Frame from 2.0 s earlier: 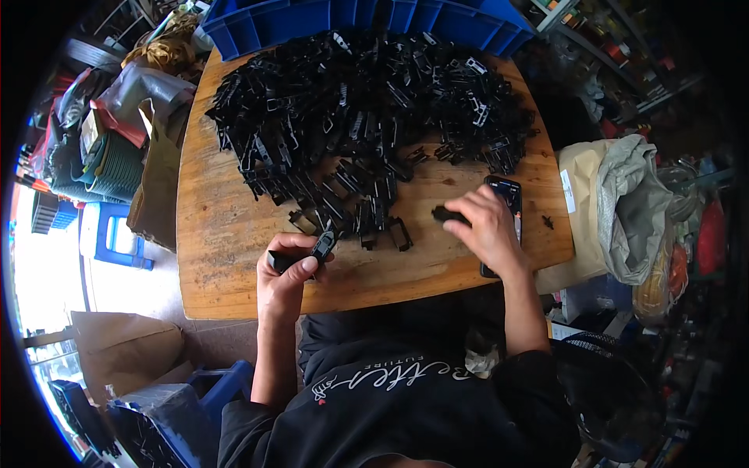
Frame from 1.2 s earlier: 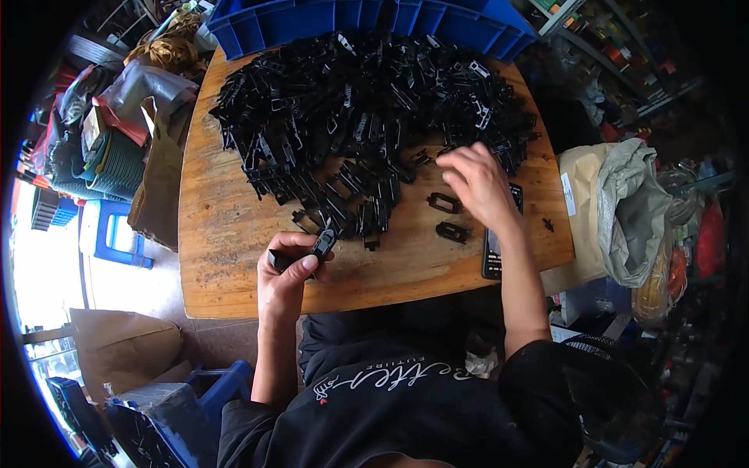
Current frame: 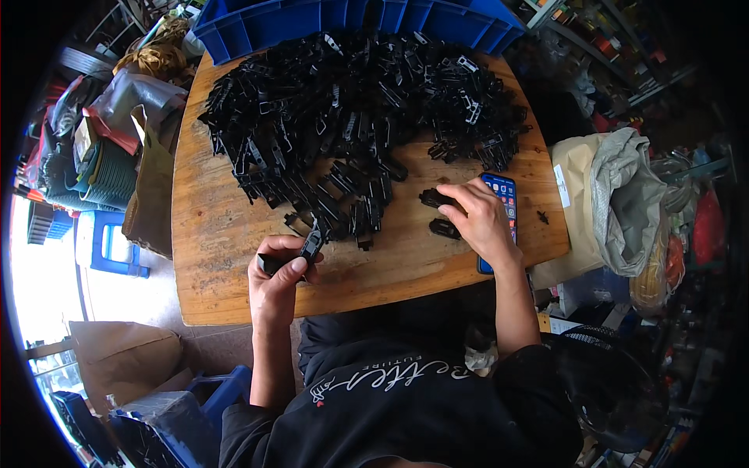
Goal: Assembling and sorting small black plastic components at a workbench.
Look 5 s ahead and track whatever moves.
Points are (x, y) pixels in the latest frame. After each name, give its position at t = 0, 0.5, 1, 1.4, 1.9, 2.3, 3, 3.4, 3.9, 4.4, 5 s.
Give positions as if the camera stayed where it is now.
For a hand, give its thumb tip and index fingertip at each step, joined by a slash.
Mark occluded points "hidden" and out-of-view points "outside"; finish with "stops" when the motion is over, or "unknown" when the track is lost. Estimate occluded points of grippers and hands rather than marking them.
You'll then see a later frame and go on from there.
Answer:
black utility knife: (310, 247) (318, 248) (328, 243) (319, 245) (314, 246) (308, 245) (314, 243) (316, 240) (312, 243) stops
black plastic frame: (444, 229) (444, 229) (444, 229) (413, 245) (421, 246) stops
black plastic frame: (435, 199) (404, 224) stops
black plastic frame: hidden hidden hidden hidden hidden hidden (395, 176) (426, 172) (431, 197) stops
left hand: (300, 261)/(296, 242) (307, 261)/(305, 244) (318, 258)/(315, 239) (309, 259)/(307, 242) (304, 260)/(302, 243) (298, 260)/(297, 240) (304, 255)/(302, 236) (306, 251)/(303, 235) (302, 255)/(300, 238) stops
right hand: (444, 208)/(443, 188) (472, 209)/(473, 195) (497, 216)/(498, 202) (395, 245)/(401, 206) (456, 163)/(455, 150) (425, 170)/(415, 142) (399, 173)/(406, 161) (428, 175)/(432, 158) (473, 156)/(472, 145) (458, 146)/(456, 141) (434, 204)/(437, 182)

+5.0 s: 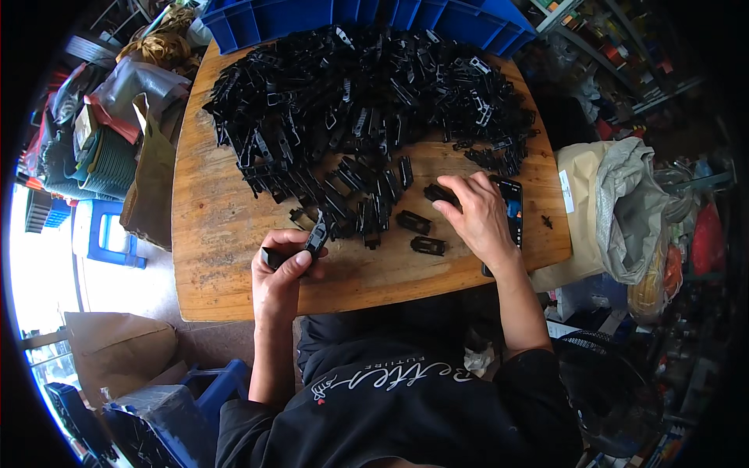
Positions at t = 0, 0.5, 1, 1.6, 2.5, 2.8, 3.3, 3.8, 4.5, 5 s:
black plastic frame: (440, 195) (431, 224) stops
black plastic frame: (405, 172) (406, 173) (423, 188) (423, 188) (423, 187) (422, 187) (422, 197) (421, 208) stops
black plastic frame: hidden hidden (393, 184) (393, 184) (393, 184) (393, 184) (390, 180) (424, 176) stops
thin black insert plate: hidden hidden (461, 144) (448, 166) (431, 187) (430, 187) hidden hidden hidden hidden
right hand: (441, 204)/(446, 182) (426, 174)/(417, 161) (467, 146)/(465, 136) (461, 164)/(460, 156) (428, 193)/(433, 174) (426, 196)/(431, 180) (391, 181)/(400, 176) (439, 164)/(439, 153) (508, 146)/(505, 140) (470, 171)/(472, 161)

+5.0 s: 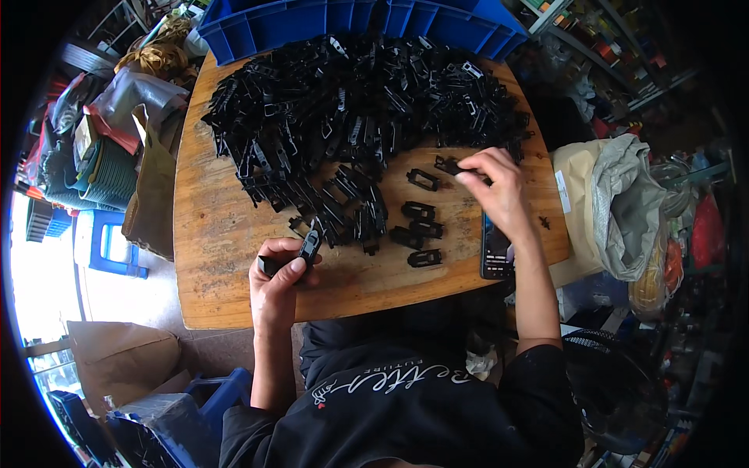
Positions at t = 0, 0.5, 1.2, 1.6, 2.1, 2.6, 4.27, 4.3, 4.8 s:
black plastic frame: (423, 179) (424, 179) (415, 192) (408, 201) stops
black plastic frame: hidden hidden (361, 160) (426, 168) (410, 177) (410, 177) (412, 178) (412, 179) (445, 200)
thin black insert plate: (451, 166) (432, 179) hidden hidden hidden hidden hidden hidden hidden
thin black insert plate: hidden hidden hidden hidden (438, 161) (478, 148) (428, 172) (428, 172) hidden
right hand: (465, 175)/(467, 165) (428, 186)/(430, 166) (377, 160)/(366, 149) (441, 163)/(443, 171) (442, 164)/(443, 159) (487, 150)/(490, 144) (421, 187)/(414, 169) (421, 187)/(413, 168) (450, 210)/(449, 188)

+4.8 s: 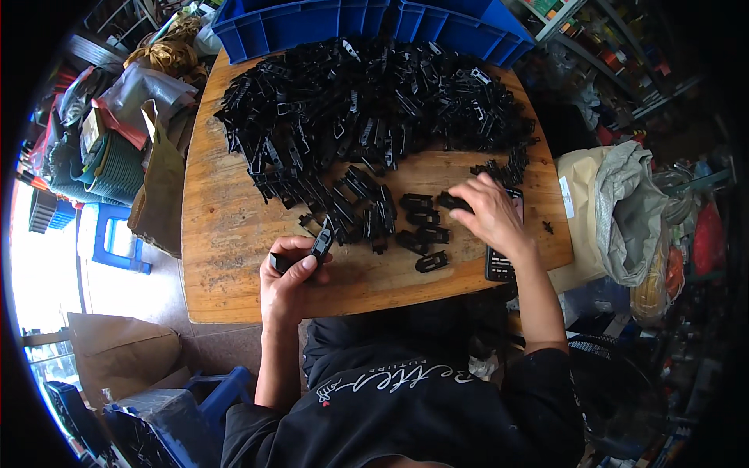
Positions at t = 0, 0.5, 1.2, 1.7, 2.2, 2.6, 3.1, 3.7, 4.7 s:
black utility knife: (321, 246) (320, 247) (317, 249) (316, 254) (323, 238) (323, 236) (309, 235) (309, 239) (308, 243)
black plastic frame: (452, 202) (456, 227) stops
black plastic frame: hidden hidden hidden hidden (341, 243) (350, 249) (360, 234) stops
left hand: (312, 258)/(309, 243) (309, 259)/(305, 243) (308, 261)/(305, 246) (309, 266)/(305, 249) (317, 251)/(314, 231) (315, 250)/(307, 230) (301, 249)/(294, 233) (300, 253)/(293, 237) (301, 254)/(294, 240)
right hand: (456, 213)/(455, 191) (384, 243)/(392, 225) (369, 237)/(371, 225) (374, 237)/(364, 226) (349, 249)/(348, 237) (348, 264)/(342, 230) (433, 170)/(438, 165) (491, 159)/(493, 152) (500, 146)/(499, 153)

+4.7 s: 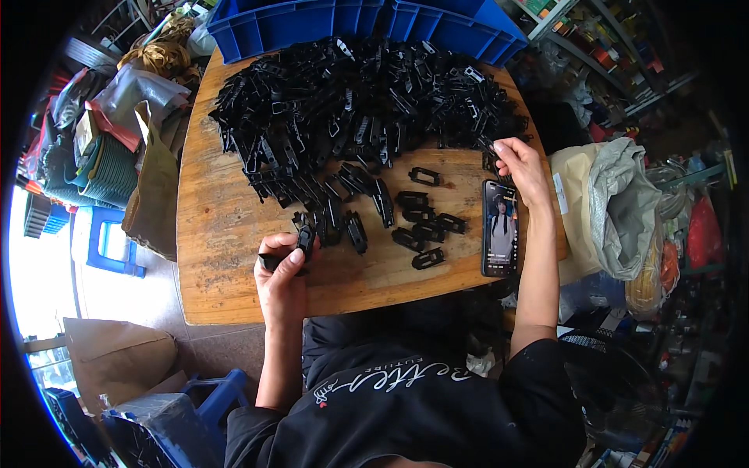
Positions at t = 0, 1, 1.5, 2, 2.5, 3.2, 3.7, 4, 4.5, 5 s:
black utility knife: (304, 241) (308, 245) (414, 274) (415, 284) (412, 289) (413, 313) (362, 289) stops
thin black insert plate: hidden (509, 159) (426, 245) (421, 258) (418, 260) (418, 287) (370, 267) stops
thin black insert plate: hidden hidden hidden hidden hidden (412, 270) (475, 169) (455, 178) (464, 176) (437, 175)
left hand: (298, 252)/(290, 239) (299, 256)/(291, 238) (411, 288)/(413, 261) (407, 288)/(410, 267) (400, 294)/(408, 277) (390, 312)/(404, 302) (357, 300)/(347, 278) (351, 298)/(343, 278) stops
right hand: (495, 143)/(494, 150) (507, 138)/(507, 151) (445, 229)/(445, 239) (436, 228)/(433, 239) (436, 237)/(429, 249) (425, 251)/(421, 268) (473, 175)/(482, 169) (470, 162)/(474, 165) (466, 182)/(461, 170) (431, 182)/(433, 167)

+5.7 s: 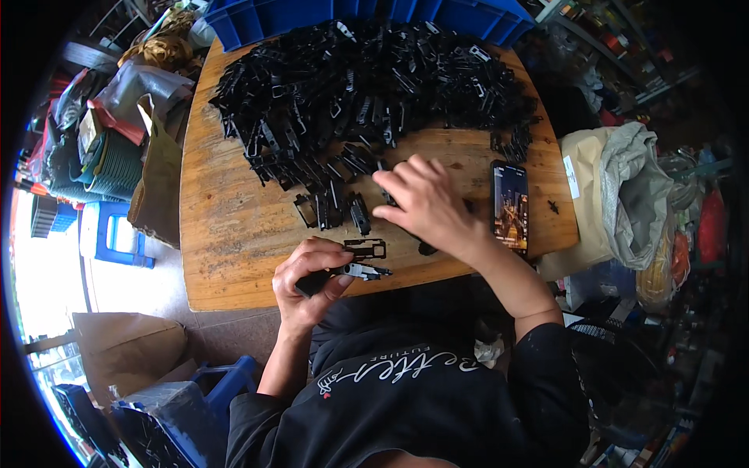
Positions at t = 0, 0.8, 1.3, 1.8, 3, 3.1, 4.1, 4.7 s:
black utility knife: (359, 271) (361, 268) (409, 289) (387, 269) (376, 266) (376, 266) (372, 266) (364, 264)
black plastic frame: hidden (450, 144) (448, 157) (448, 157) (452, 157) (453, 159) (452, 187) (452, 187)
thin black insert plate: (365, 249) (365, 247) (414, 262) (421, 218) (457, 158) (457, 160) hidden hidden
left hand: (354, 280)/(344, 259) (355, 277)/(346, 257) (389, 290)/(399, 274) (368, 272)/(375, 259) (358, 273)/(360, 258) (358, 273)/(359, 257) (353, 272)/(354, 256) (350, 270)/(348, 255)
right hand: (382, 201)/(380, 173) (449, 157)/(446, 142) (422, 253)/(403, 234) (434, 223)/(431, 205) (453, 166)/(454, 148) (454, 169)/(456, 151) (446, 154)/(451, 146) (486, 141)/(487, 137)

